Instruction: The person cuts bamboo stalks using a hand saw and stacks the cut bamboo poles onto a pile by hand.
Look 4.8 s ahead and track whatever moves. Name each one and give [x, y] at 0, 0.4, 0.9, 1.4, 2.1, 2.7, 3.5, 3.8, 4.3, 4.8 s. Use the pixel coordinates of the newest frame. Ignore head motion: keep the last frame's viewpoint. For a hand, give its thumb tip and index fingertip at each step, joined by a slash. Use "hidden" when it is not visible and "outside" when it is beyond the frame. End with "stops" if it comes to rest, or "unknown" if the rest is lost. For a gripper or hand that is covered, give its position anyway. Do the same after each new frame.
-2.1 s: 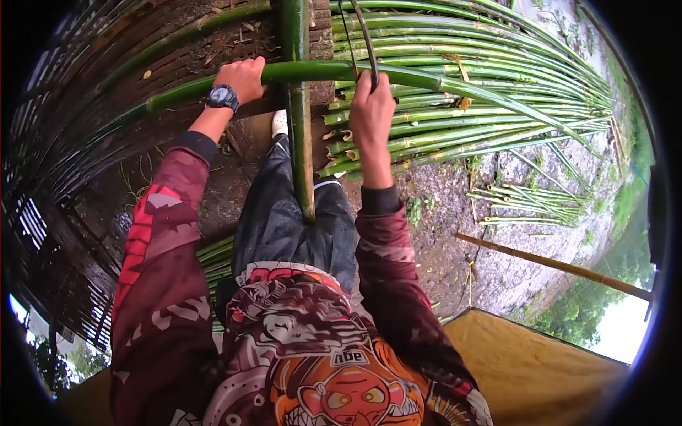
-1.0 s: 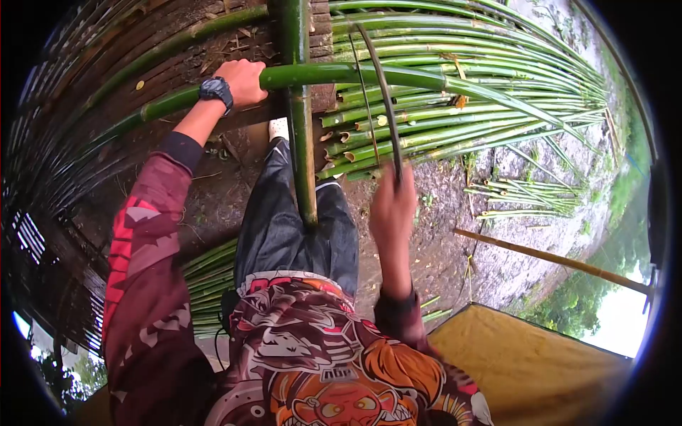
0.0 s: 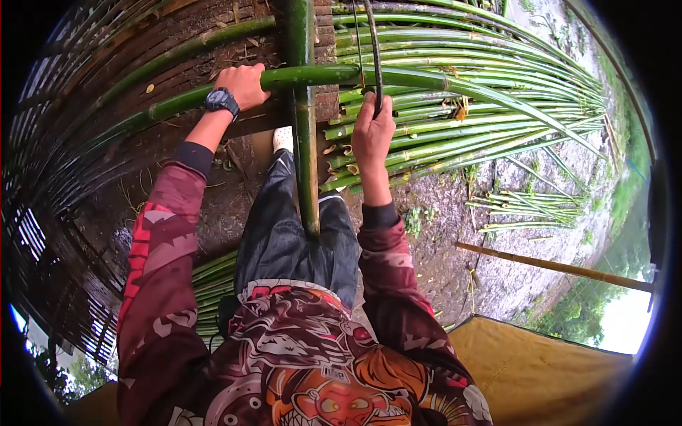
bow saw: [372, 45] [375, 67] [372, 62] [370, 63] [374, 57] [389, 112] [374, 59] [388, 89] [375, 52] [395, 107]
right hand: [369, 95]/[371, 106] [376, 110]/[379, 120] [369, 116]/[369, 124] [369, 93]/[373, 102] [373, 109]/[372, 122] [390, 180]/[389, 188] [372, 113]/[371, 124] [391, 153]/[389, 156] [378, 96]/[376, 107] [401, 169]/[394, 176]

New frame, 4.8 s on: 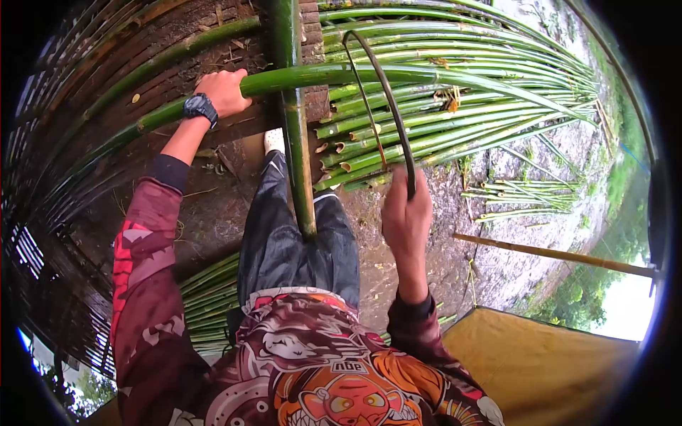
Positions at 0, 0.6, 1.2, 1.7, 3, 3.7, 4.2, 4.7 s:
bow saw: [388, 104] [363, 52] [362, 48] [367, 112] [215, 38] stops
thick green bamboo pole: [202, 97] [199, 94] [203, 95] [196, 98] [124, 195] [189, 345] [202, 362] [235, 376]
left hand: [247, 96]/[241, 79] [249, 92]/[240, 76] [251, 92]/[241, 78] [251, 93]/[241, 78] [188, 175]/[191, 174] [186, 326]/[188, 322] [224, 333]/[228, 333] [271, 362]/[280, 359]
right hand: [398, 169]/[390, 176] [365, 107]/[364, 115] [372, 85]/[373, 98] [363, 168]/[365, 177] [382, 164]/[386, 148] [243, 299]/[236, 290] [281, 249]/[277, 229] [444, 182]/[445, 166]

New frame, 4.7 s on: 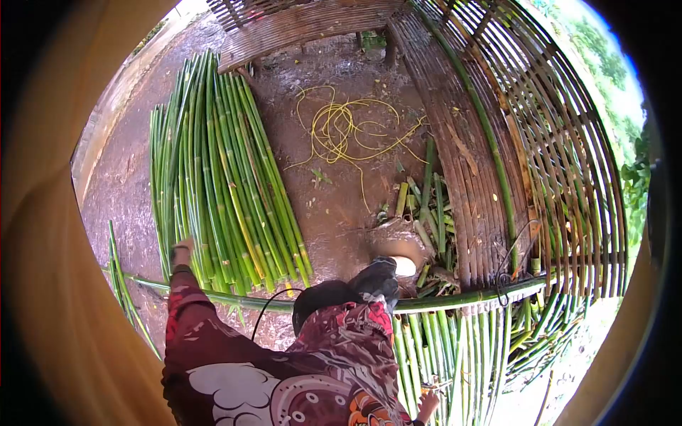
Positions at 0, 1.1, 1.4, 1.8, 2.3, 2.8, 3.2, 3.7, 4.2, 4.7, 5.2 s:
bow saw: [514, 256] [514, 256] [514, 256] [514, 256] [514, 256] [514, 256] [514, 256] [514, 256] [514, 256] [514, 256] [530, 247]
long green bamboo pole: hidden [467, 372] [467, 372] [462, 406] [489, 357] [431, 195] [501, 195] [482, 206] [501, 187] [485, 201] [486, 188]
left hand: [195, 237]/[193, 247] [370, 233]/[366, 228] [353, 212]/[350, 208] [471, 348]/[478, 343] [460, 273]/[469, 271] [434, 126]/[465, 118] [495, 216]/[506, 242] [481, 137]/[479, 145] [487, 119]/[477, 116] [486, 250]/[495, 252] [497, 248]/[500, 249]
right hand: [420, 393]/[429, 390] [441, 331]/[436, 329] [466, 319]/[460, 316] [453, 335]/[449, 332] [430, 396]/[425, 383] [450, 360]/[449, 353] [483, 324]/[499, 319] [476, 385]/[491, 382] [503, 295]/[514, 291] [511, 287]/[517, 285] [516, 283]/[524, 280]

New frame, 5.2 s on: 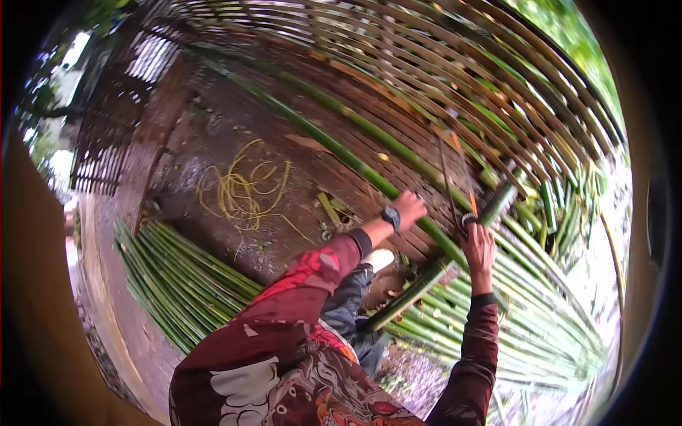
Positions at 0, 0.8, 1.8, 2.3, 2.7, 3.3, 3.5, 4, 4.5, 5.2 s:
bow saw: [456, 179] [483, 241] [480, 310] [481, 299] [475, 323] [490, 279] [484, 310] [484, 301] [487, 285] [483, 317]
long green bamboo pole: [357, 165] [412, 158] [415, 228] [413, 232] [412, 231] [414, 233] [413, 233] [414, 234] [415, 233] [416, 227]
left hand: [414, 216]/[420, 213] [431, 188]/[437, 176] [440, 251]/[442, 250] [434, 260]/[436, 252] [435, 260]/[436, 252] [435, 259]/[436, 252] [434, 259]/[436, 253] [431, 264]/[433, 255] [436, 259]/[438, 251] [436, 250]/[436, 244]
right hand: [464, 237]/[471, 229] [462, 278]/[461, 279] [454, 342]/[449, 343] [462, 326]/[458, 329] [450, 359]/[442, 362] [481, 299]/[477, 300] [465, 341]/[457, 343] [466, 331]/[459, 335] [466, 313]/[460, 318] [459, 353]/[452, 354]

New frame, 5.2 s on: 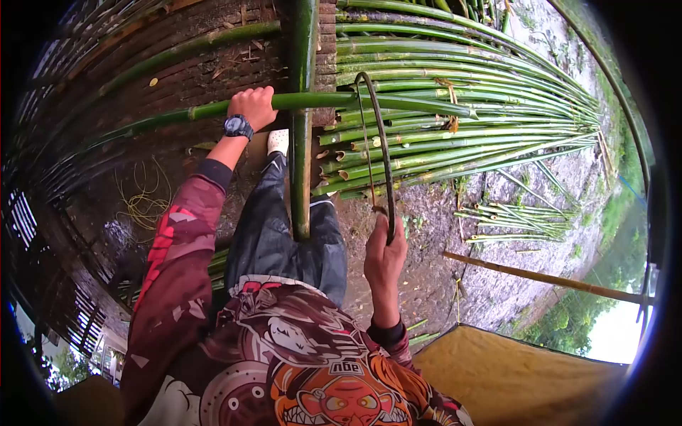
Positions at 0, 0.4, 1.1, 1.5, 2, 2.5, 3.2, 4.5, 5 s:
bow saw: [378, 144] [369, 90] [370, 85] [368, 81] [379, 129] [370, 91] [365, 79] [375, 122] [374, 90]
long green bamboo pole: [218, 109] [217, 106] [220, 101] [215, 98] [216, 96] [216, 96] [219, 90] stops
left hand: [274, 102]/[266, 97] [274, 104]/[266, 99] [270, 106]/[266, 95] [273, 97]/[263, 85] [274, 96]/[262, 84] [275, 94]/[263, 86] [271, 95]/[262, 90] [272, 91]/[265, 83] [271, 92]/[266, 81]
right hand: [382, 216]/[377, 220] [367, 147]/[366, 158] [375, 115]/[375, 127] [364, 140]/[361, 152] [382, 193]/[377, 201] [370, 137]/[367, 150] [356, 143]/[355, 152] [378, 196]/[372, 203] [381, 136]/[375, 149]

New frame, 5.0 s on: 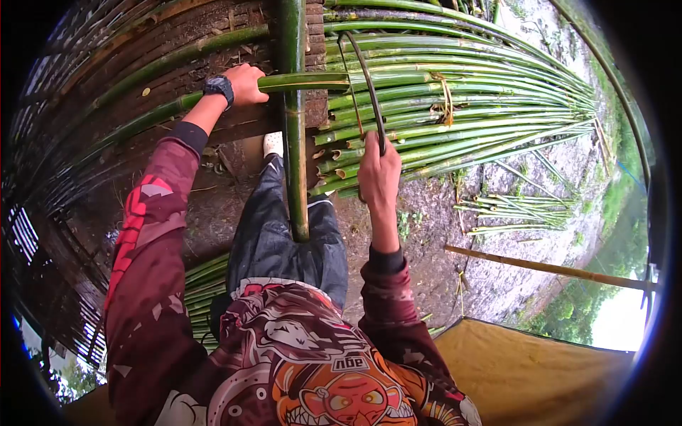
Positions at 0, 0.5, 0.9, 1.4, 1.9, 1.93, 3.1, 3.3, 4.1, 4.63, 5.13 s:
bow saw: [364, 87] [373, 88] [366, 85] [330, 83] [231, 38] stops
long green bamboo pole: [213, 94] [214, 95] [216, 94] [194, 111] [188, 139] [189, 142] [195, 263] [199, 264] [178, 251] [156, 249] [154, 232]
short bamboo offcut: hidden hidden hidden [359, 60] [359, 60] [359, 60] [394, 206] [453, 227] [424, 291] hidden hidden
left hand: [262, 95]/[257, 85] [265, 96]/[259, 86] [264, 94]/[257, 84] [253, 102]/[254, 87] [251, 130]/[257, 115] [251, 134]/[257, 119] [268, 248]/[272, 243] [270, 250]/[275, 243] [267, 239]/[273, 226] [273, 255]/[276, 242] [193, 224]/[198, 209]
right hand: [372, 134]/[368, 147] [390, 137]/[382, 162] [381, 133]/[374, 143] [343, 170]/[365, 169] [285, 54]/[298, 33] [310, 52]/[329, 36] [417, 212]/[402, 203] [476, 224]/[470, 216] [446, 272]/[444, 265] [325, 275]/[326, 251] [385, 261]/[393, 243]

